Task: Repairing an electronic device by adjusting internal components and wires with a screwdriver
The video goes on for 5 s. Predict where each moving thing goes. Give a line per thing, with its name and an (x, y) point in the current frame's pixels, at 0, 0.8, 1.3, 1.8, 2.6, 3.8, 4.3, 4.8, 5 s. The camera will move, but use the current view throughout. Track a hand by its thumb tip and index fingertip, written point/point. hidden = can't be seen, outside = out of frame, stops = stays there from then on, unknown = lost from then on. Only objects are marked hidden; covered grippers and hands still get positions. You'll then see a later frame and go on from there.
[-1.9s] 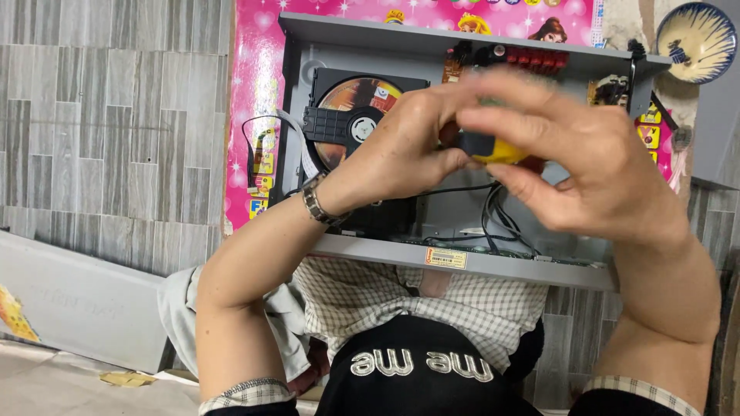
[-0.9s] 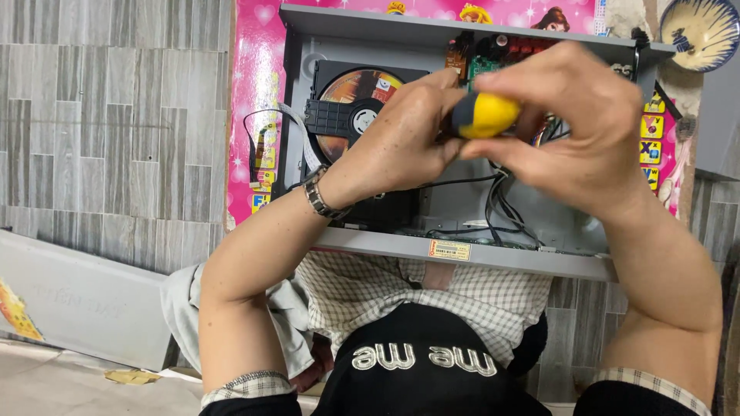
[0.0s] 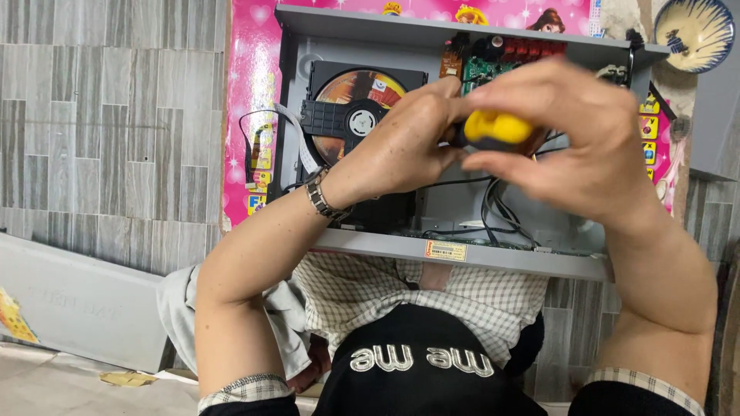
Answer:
blue and yellow screwdriver: (483, 129) (477, 135) (475, 130) (482, 116) (471, 110) (467, 115) (488, 88) (469, 83) (471, 74)
left hand: (458, 153)/(466, 131) (455, 154)/(476, 114) (454, 156)/(491, 101) (466, 150)/(454, 129) (456, 146)/(462, 127) (441, 154)/(452, 119) (461, 146)/(450, 124) (450, 148)/(465, 63) (454, 145)/(429, 130)
right hand: (462, 163)/(477, 104) (479, 162)/(463, 112) (462, 203)/(453, 96) (451, 144)/(474, 81) (451, 135)/(471, 83) (439, 157)/(396, 142) (471, 57)/(472, 34) (442, 120)/(383, 78) (433, 84)/(401, 59)

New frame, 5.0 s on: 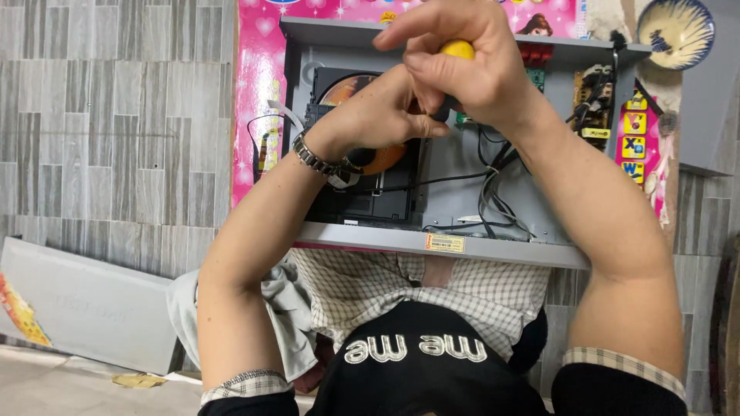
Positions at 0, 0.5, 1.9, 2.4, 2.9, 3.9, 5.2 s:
blue and yellow screwdriver: (452, 62) (470, 75) (649, 70) (652, 85) (655, 103) (634, 114) (626, 228)
left hand: (443, 134)/(419, 120) (439, 141)/(427, 121) (419, 82)/(442, 75) (435, 98)/(438, 95) (437, 89)/(446, 90) (433, 84)/(449, 78) (425, 171)/(417, 150)
right hand: (415, 69)/(386, 47) (439, 38)/outside outside unknown

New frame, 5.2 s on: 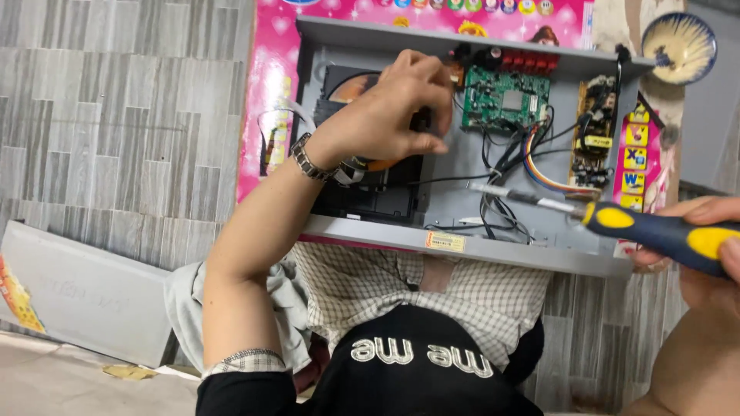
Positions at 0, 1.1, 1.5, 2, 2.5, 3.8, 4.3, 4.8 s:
blue and yellow screwdriver: (636, 226) (543, 203) (534, 200) (505, 205) (472, 183) (492, 185) (481, 192) (493, 194)
left hand: (441, 157)/(435, 134) (426, 146)/(430, 146) (428, 148)/(433, 146) (429, 149)/(433, 146) (425, 144)/(433, 149) (460, 213)/(480, 175) (453, 224)/(478, 190) (456, 208)/(486, 192)
right hand: (727, 244)/(696, 212) (563, 210)/(556, 192) (555, 208)/(545, 190) (510, 216)/(497, 201) (465, 213)/(448, 199) (510, 223)/(473, 193) (490, 216)/(491, 173) (523, 206)/(488, 193)

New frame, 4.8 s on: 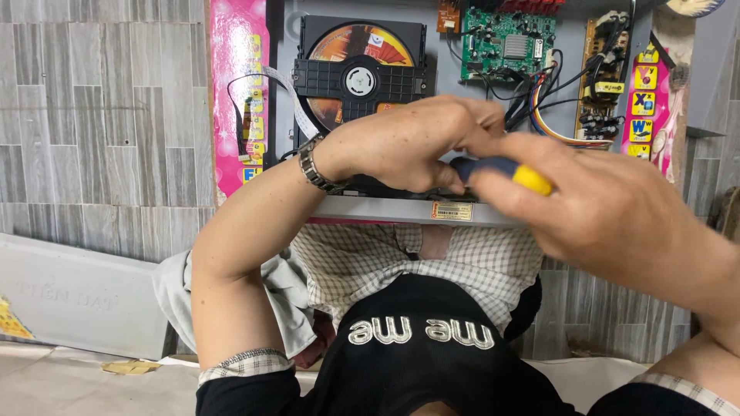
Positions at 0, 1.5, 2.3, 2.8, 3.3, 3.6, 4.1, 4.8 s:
blue and yellow screwdriver: (493, 172) (511, 167) (492, 157) (497, 174) (486, 169) (486, 175) (477, 172) (479, 166)
left hand: (449, 190)/(484, 170) (460, 188)/(469, 177) (453, 195)/(497, 163) (446, 188)/(487, 160) (453, 217)/(483, 166) (449, 204)/(477, 166) (447, 199)/(457, 156) (441, 176)/(444, 156)
right hand: (527, 185)/(487, 174) (500, 226)/(465, 172) (508, 184)/(489, 134) (524, 223)/(474, 188) (485, 208)/(490, 139) (484, 217)/(474, 159) (506, 196)/(465, 171) (492, 200)/(441, 146)

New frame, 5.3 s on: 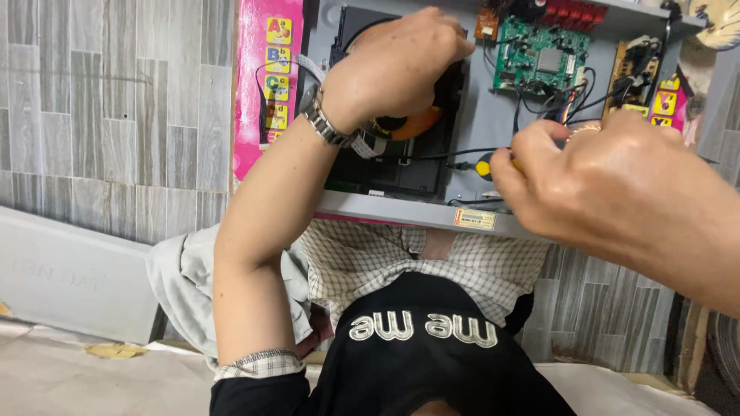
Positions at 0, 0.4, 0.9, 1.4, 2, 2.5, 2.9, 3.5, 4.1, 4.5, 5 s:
blue and yellow screwdriver: (502, 169) (510, 167) (539, 166) (522, 178) (522, 174) (518, 173) (517, 178) (515, 172) (535, 168) (616, 227) (595, 222)
left hand: (423, 71)/(445, 69) (407, 54)/(423, 37) (417, 35)/(407, 35) (434, 22)/(418, 34) (433, 23)/(418, 30) (431, 26)/(415, 34) (437, 29)/(411, 43) (434, 27)/(415, 34) (434, 26)/(417, 32) (405, 165)/(408, 161) (410, 231)/(406, 198)
right hand: (556, 129)/(567, 147) (573, 171)/(518, 150) (544, 181)/(543, 160) (535, 195)/(533, 168) (526, 186)/(536, 156) (530, 190)/(522, 163) (531, 189)/(523, 168) (540, 194)/(518, 154) (581, 193)/(554, 167) (613, 251)/(644, 230) (587, 244)/(617, 233)

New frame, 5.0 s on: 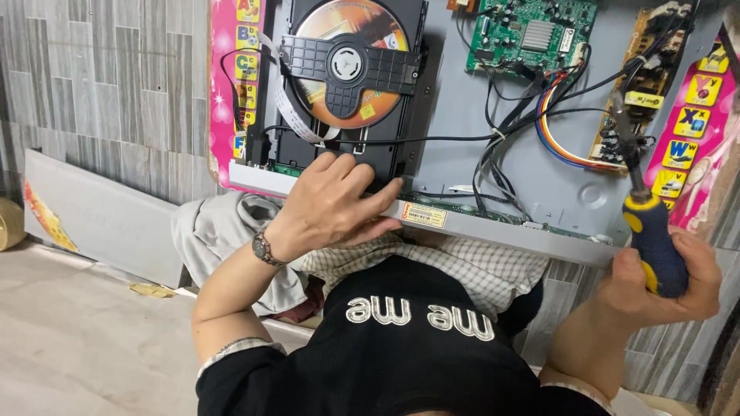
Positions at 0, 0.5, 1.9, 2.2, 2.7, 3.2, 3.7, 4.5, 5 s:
blue and yellow screwdriver: (649, 224) (638, 222) (645, 202) (724, 238) (537, 151) (441, 100) (449, 93) (448, 93) (559, 47)
left hand: (401, 214)/(398, 177) (400, 213)/(393, 184) (377, 205)/(378, 177) (266, 173)/(269, 167) (273, 142)/(267, 113) (277, 134)/(275, 107) (284, 135)/(276, 108) stops
right hand: (632, 250)/(675, 241) (625, 252)/(667, 240) (632, 234)/(675, 219) (723, 268)/outside (528, 211)/(511, 177) (444, 151)/(422, 118) (457, 149)/(434, 115) (453, 146)/(432, 117) (533, 105)/(525, 70)

